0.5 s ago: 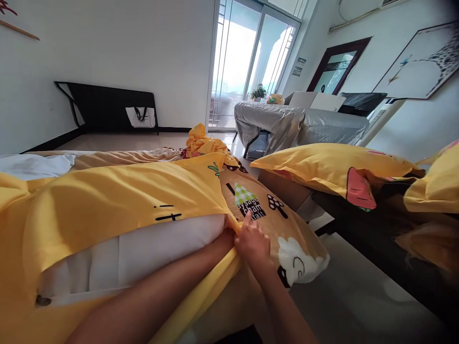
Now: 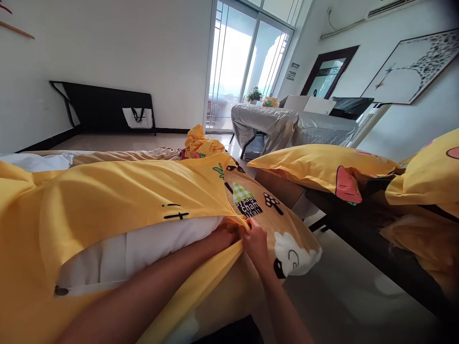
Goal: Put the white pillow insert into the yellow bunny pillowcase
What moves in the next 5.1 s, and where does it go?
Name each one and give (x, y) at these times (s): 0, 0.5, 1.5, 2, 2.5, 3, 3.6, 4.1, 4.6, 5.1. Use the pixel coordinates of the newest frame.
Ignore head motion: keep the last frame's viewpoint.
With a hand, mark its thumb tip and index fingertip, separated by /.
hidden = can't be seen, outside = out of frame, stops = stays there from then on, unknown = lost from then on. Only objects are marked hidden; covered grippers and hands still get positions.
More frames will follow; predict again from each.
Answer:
white pillow insert: (133, 250) (130, 251) (131, 252) (131, 252) (130, 248) (129, 245) (126, 246) (127, 246) (126, 244) (128, 249)
left hand: (236, 240)/(244, 232) (234, 241)/(239, 231) (239, 227)/(246, 230) (241, 229)/(247, 231) (231, 213)/(235, 218) (230, 216)/(234, 219) (232, 221)/(231, 218) (229, 212)/(229, 218) (235, 221)/(233, 221) (233, 216)/(233, 218)
right hand: (244, 227)/(241, 225) (238, 231)/(236, 224) (243, 231)/(238, 222) (244, 234)/(239, 225) (232, 222)/(233, 219) (235, 225)/(234, 222) (232, 225)/(231, 221) (233, 224)/(232, 221) (232, 225)/(230, 221) (238, 231)/(236, 223)

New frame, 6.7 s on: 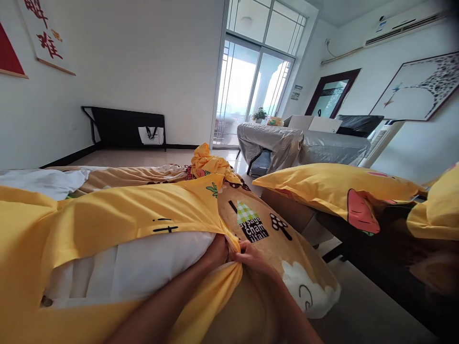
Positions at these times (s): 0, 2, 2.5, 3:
yellow printed pillowcase: (125, 222) (143, 244) (148, 245) (154, 246)
white pillow insert: (129, 266) (141, 185) (150, 193) (161, 201)
right hand: (230, 257)/(233, 261) (268, 217)/(264, 219) unknown

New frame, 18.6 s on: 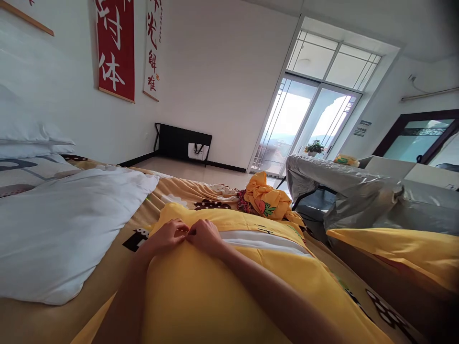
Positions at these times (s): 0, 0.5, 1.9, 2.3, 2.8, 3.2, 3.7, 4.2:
yellow printed pillowcase: (212, 282) (213, 282) (215, 292) (216, 293) (217, 291) (231, 285) (258, 292) (263, 297)
white pillow insert: (251, 239) (254, 239) (265, 242) (279, 246) hidden hidden hidden hidden
left hand: (189, 234)/(190, 234) (189, 230)/(188, 236) (188, 227)/(185, 232) (187, 226)/(184, 231) (185, 227)/(181, 232) (183, 230)/(180, 235) (265, 228)/(263, 232) (267, 232)/(262, 238)
right hand: (189, 237)/(188, 237) (192, 230)/(192, 232) (197, 226)/(196, 227) (209, 230)/(210, 233) (239, 234)/(237, 237) (270, 241)/(266, 244) (273, 239)/(274, 244) (297, 249)/(291, 253)

